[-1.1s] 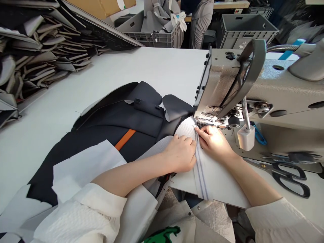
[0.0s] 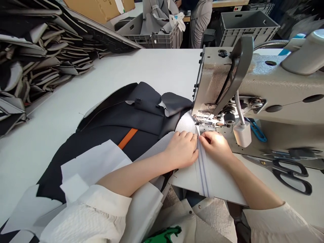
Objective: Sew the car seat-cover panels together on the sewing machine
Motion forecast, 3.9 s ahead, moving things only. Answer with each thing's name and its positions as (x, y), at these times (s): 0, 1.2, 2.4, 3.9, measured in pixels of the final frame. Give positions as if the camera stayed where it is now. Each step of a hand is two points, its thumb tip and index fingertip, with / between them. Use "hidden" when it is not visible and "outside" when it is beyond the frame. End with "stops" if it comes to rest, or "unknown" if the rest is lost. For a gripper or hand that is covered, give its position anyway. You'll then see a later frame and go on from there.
black seat cover with orange stripe and white lining: (120, 148) (124, 143) (129, 147) (141, 134)
left hand: (198, 150)/(196, 138) (197, 143)/(194, 133) (178, 159)/(189, 143) (194, 131)/(200, 127)
right hand: (201, 135)/(205, 142) (203, 137)/(196, 131) (203, 135)/(200, 132) (203, 134)/(197, 127)

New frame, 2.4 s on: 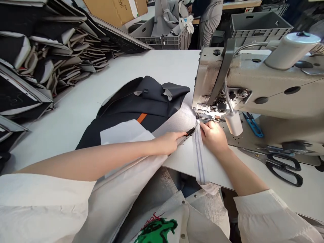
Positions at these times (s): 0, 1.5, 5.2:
black seat cover with orange stripe and white lining: (136, 132) (146, 123) (111, 106)
white tape strip with purple stripes: (199, 157) (195, 153) (203, 142)
left hand: (177, 145)/(188, 134) (193, 122)/(199, 121) (147, 61)/(142, 63)
right hand: (201, 128)/(199, 125) (201, 127)/(196, 120) (164, 119)/(161, 123)

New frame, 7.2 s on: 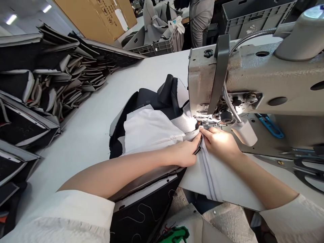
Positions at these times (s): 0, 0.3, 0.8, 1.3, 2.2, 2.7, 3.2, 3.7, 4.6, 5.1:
black seat cover with orange stripe and white lining: (149, 140) (150, 140) (150, 140) (152, 141) (154, 138) (154, 137) (154, 137) (155, 140) (154, 134) (156, 136)
right hand: (206, 135)/(201, 129) (204, 139)/(210, 146) (206, 135)/(201, 130) (208, 133)/(205, 128) (208, 133)/(203, 128) (210, 136)/(205, 131) (208, 135)/(204, 132) (204, 134)/(198, 129) (206, 134)/(202, 130) (204, 134)/(199, 129)

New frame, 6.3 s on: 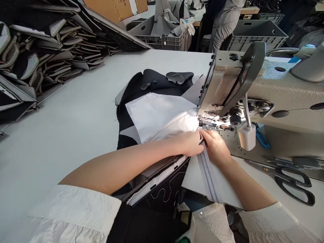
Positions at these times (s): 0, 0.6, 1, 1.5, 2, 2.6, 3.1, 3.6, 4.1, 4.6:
black seat cover with orange stripe and white lining: (159, 128) (163, 115) (160, 133) (161, 141) (161, 139) (164, 133) (163, 128) (162, 129) (162, 125) (136, 142)
white tape strip with purple stripes: (208, 175) (206, 168) (205, 170) (213, 175) (216, 178) (216, 177) (216, 176) (216, 178) (218, 178) (199, 180)
left hand: (201, 146)/(199, 139) (180, 149)/(188, 142) (203, 153)/(199, 152) (193, 138)/(195, 135) (191, 138)/(192, 139) (193, 135)/(195, 135) (194, 129)/(194, 130) (193, 130)/(194, 131) (192, 129)/(192, 132) (169, 149)/(174, 141)
right hand: (206, 139)/(198, 130) (206, 136)/(201, 133) (206, 142)/(202, 140) (204, 135)/(204, 133) (202, 134)/(198, 133) (204, 130)/(202, 131) (204, 132)/(200, 130) (205, 133)/(201, 131) (204, 138)/(202, 132) (187, 147)/(185, 143)

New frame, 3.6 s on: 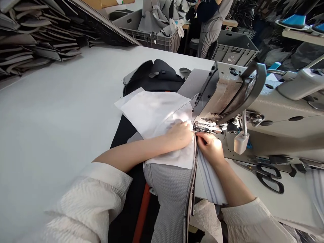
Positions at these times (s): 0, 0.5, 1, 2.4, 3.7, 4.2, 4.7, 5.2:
black seat cover with orange stripe and white lining: (157, 134) (156, 129) (128, 150) (114, 141) (99, 159) (113, 155) (68, 130) (141, 88)
white tape strip with purple stripes: (210, 178) (212, 179) (195, 182) (189, 176) (189, 176) hidden hidden hidden
black-handled scissors: (264, 175) (264, 175) (264, 175) (263, 169) (246, 176) (266, 173) stops
left hand: (189, 134)/(189, 134) (188, 133)/(188, 135) (166, 155)/(171, 146) (176, 145)/(172, 146) (160, 138)/(167, 122) (136, 140)/(139, 133) (165, 100)/(162, 93) (129, 123)/(137, 115)
right hand: (200, 137)/(195, 135) (199, 141)/(197, 135) (184, 152)/(181, 148) (272, 183)/(260, 167) (243, 178)/(238, 166) (195, 171)/(182, 167) (169, 164)/(160, 169) (169, 168)/(159, 171)

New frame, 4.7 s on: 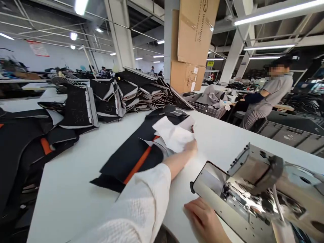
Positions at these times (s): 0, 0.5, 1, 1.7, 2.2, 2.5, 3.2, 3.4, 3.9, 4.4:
black seat cover with orange stripe and white lining: (149, 145) (193, 137) (131, 183) (135, 181) (148, 181) (145, 181) (151, 179) (151, 180) (157, 192) (154, 190)
left hand: (207, 150)/(206, 145) (176, 156)/(183, 153) (132, 141)/(131, 136) (160, 226)/(176, 213) (180, 222)/(193, 203) (179, 229)/(192, 210) (190, 205)/(198, 189) (190, 208)/(200, 194) (202, 168)/(204, 162) (185, 137)/(180, 141)
right hand: (196, 210)/(187, 208) (194, 215)/(185, 211) (183, 214)/(175, 203) outside (188, 180)/(181, 174) (193, 159)/(194, 152) (185, 157)/(194, 153) (188, 170)/(193, 162) (191, 207)/(200, 191) (192, 207)/(200, 192)

